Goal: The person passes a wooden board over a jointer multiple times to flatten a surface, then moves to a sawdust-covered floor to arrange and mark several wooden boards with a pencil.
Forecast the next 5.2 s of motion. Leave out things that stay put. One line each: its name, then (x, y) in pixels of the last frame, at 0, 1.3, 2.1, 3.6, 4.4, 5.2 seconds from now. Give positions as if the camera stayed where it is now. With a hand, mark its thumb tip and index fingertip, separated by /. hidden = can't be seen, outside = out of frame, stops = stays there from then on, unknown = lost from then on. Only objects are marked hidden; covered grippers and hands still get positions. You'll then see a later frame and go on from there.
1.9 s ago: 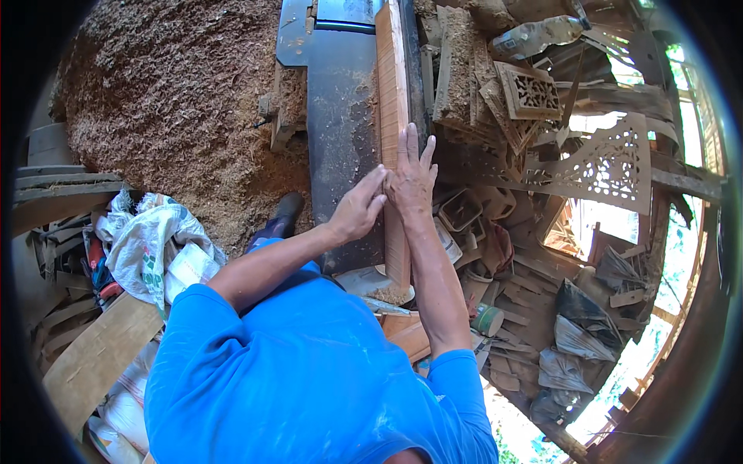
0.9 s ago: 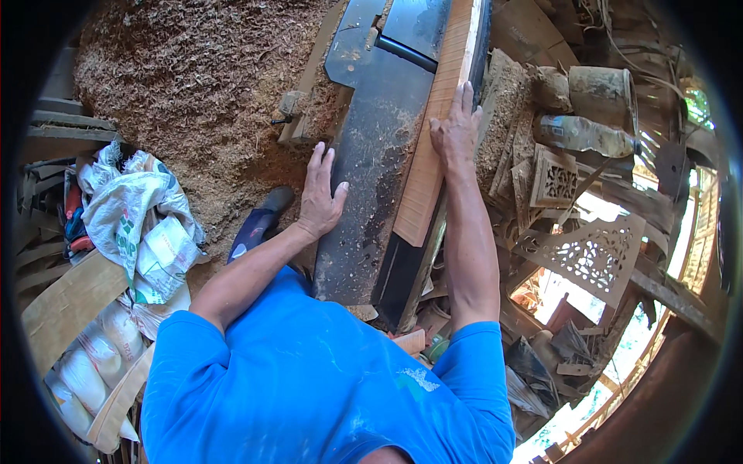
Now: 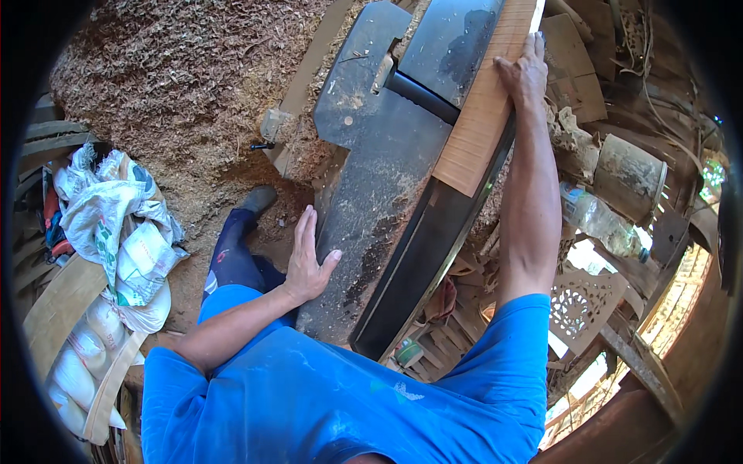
long wooden board: (499, 75) (481, 107) (400, 277) (428, 223) (447, 185) (467, 137)
left hand: (337, 253)/(312, 212) (346, 251)/(315, 208) (422, 248)/(434, 221) unknown
right hand: (495, 56)/(531, 35) (465, 138)/(505, 110) (353, 346)/(380, 336) (383, 297)/(421, 280) (402, 260)/(446, 237) (429, 211)/(475, 183)

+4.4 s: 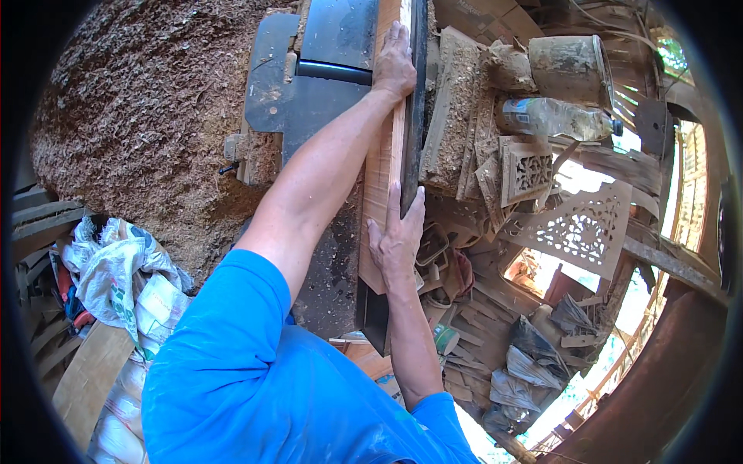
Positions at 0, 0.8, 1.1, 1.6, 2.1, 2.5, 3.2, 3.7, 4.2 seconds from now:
long wooden board: (387, 137) (390, 91) (391, 83) (393, 66) (395, 40) (397, 22) (400, 3) outside outside
left hand: (409, 49)/(403, 26) (408, 5)/outside outside unknown
right hand: (373, 223)/(400, 182) (378, 166)/(406, 123) (379, 149)/(407, 105) (386, 108)/(412, 68) (387, 83)/(410, 42) (391, 56)/(416, 18) (392, 31)/outside (396, 22)/outside (395, 10)/outside

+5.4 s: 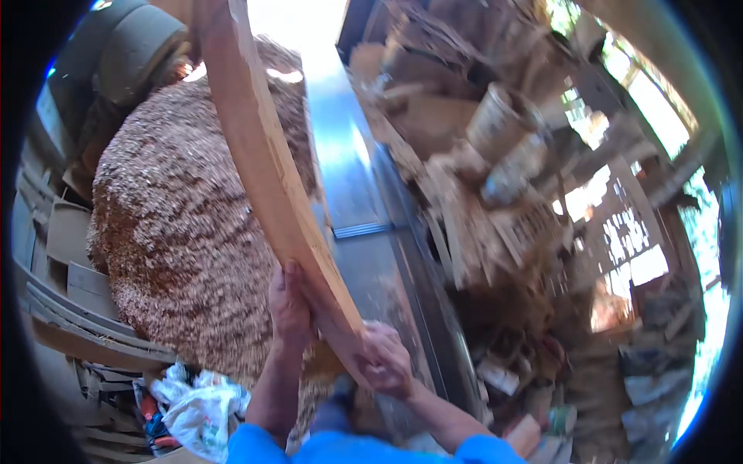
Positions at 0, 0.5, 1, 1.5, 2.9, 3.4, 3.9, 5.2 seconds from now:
long wooden board: (274, 191) (443, 435) (455, 409) (444, 371) (426, 297) (417, 272) (409, 248) (390, 194)
left hand: (288, 268)/(304, 251) (453, 446)/(462, 435) (462, 399)/(452, 379) (435, 327)/(418, 311) (412, 232)/(395, 220) (403, 207)/(386, 196) (395, 190)/(385, 175) (392, 338)/(399, 318)
right hand: (359, 359)/(362, 327) outside/(530, 454) outside/(476, 462) (454, 434)/(463, 413) unknown

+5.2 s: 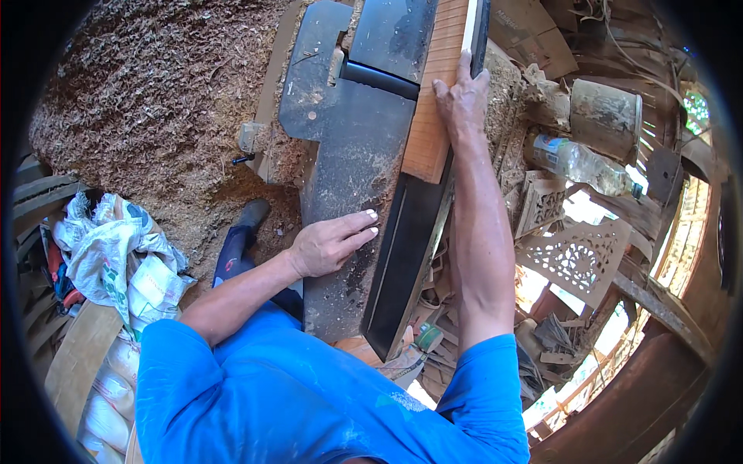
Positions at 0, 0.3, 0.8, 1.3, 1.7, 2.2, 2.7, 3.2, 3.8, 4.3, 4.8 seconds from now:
long wooden board: (448, 58) (455, 26) outside (445, 48) (395, 262) (397, 261) (401, 244) (406, 221) (408, 201) (419, 175) (422, 147)
left hand: (351, 244)/(373, 229) (353, 243)/(373, 225) (349, 248)/(368, 227) (357, 233)/(367, 213) (423, 232)/(413, 196) (420, 204)/(424, 173) (428, 177)/(431, 143) unknown
right hand: (438, 80)/(467, 52) (447, 49)/(471, 21) (454, 7)/outside (429, 112)/(459, 84) (374, 313)/(401, 297) (370, 322)/(395, 304) (378, 308)/(401, 288) (382, 295)/(407, 274) unknown

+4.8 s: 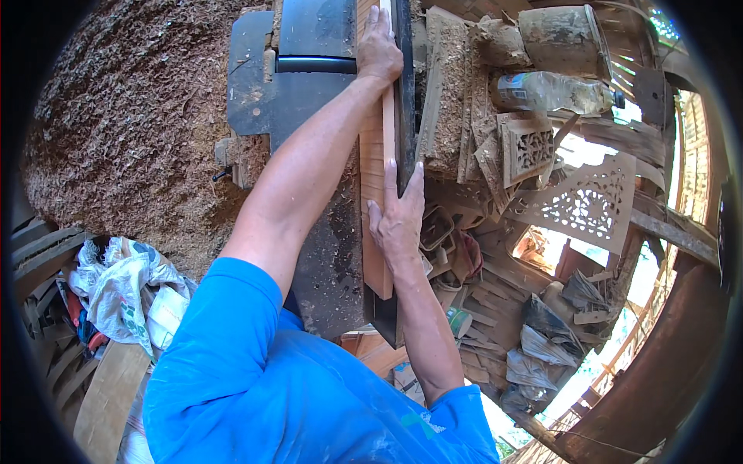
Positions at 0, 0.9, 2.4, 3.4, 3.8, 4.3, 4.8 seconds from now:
long wooden board: (377, 116) (378, 78) (381, 13) outside outside outside (402, 263)
thin wood splinter: hidden hidden (330, 118) (331, 178) (329, 180) (318, 184) (308, 188)
left hand: (390, 32)/(379, 9) (375, 185)/(376, 150) (352, 174)/(351, 141) (331, 220)/(345, 197) (330, 221)/(341, 195) (336, 204)/(340, 179) (393, 249)/(382, 208)
right hand: (375, 202)/(396, 161) (378, 129)/(398, 84) (378, 35)/(398, 0) outside outside outside (401, 343)/(419, 324)

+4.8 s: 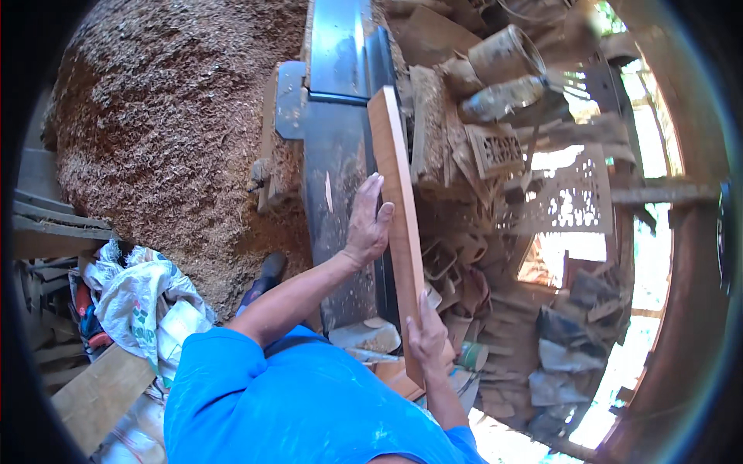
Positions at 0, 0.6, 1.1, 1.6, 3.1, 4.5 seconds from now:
long wooden board: (401, 226) (389, 284) (384, 237) (380, 212) (378, 173) (371, 127)
left hand: (391, 209)/(380, 182) (398, 268)/(384, 245) (387, 185)/(375, 162) (385, 159)/(373, 137) (385, 114)/(371, 96) (367, 52)/(361, 38)
right hand: (410, 318)/(424, 290) (388, 361)/(400, 343) (384, 324)/(398, 296) unknown

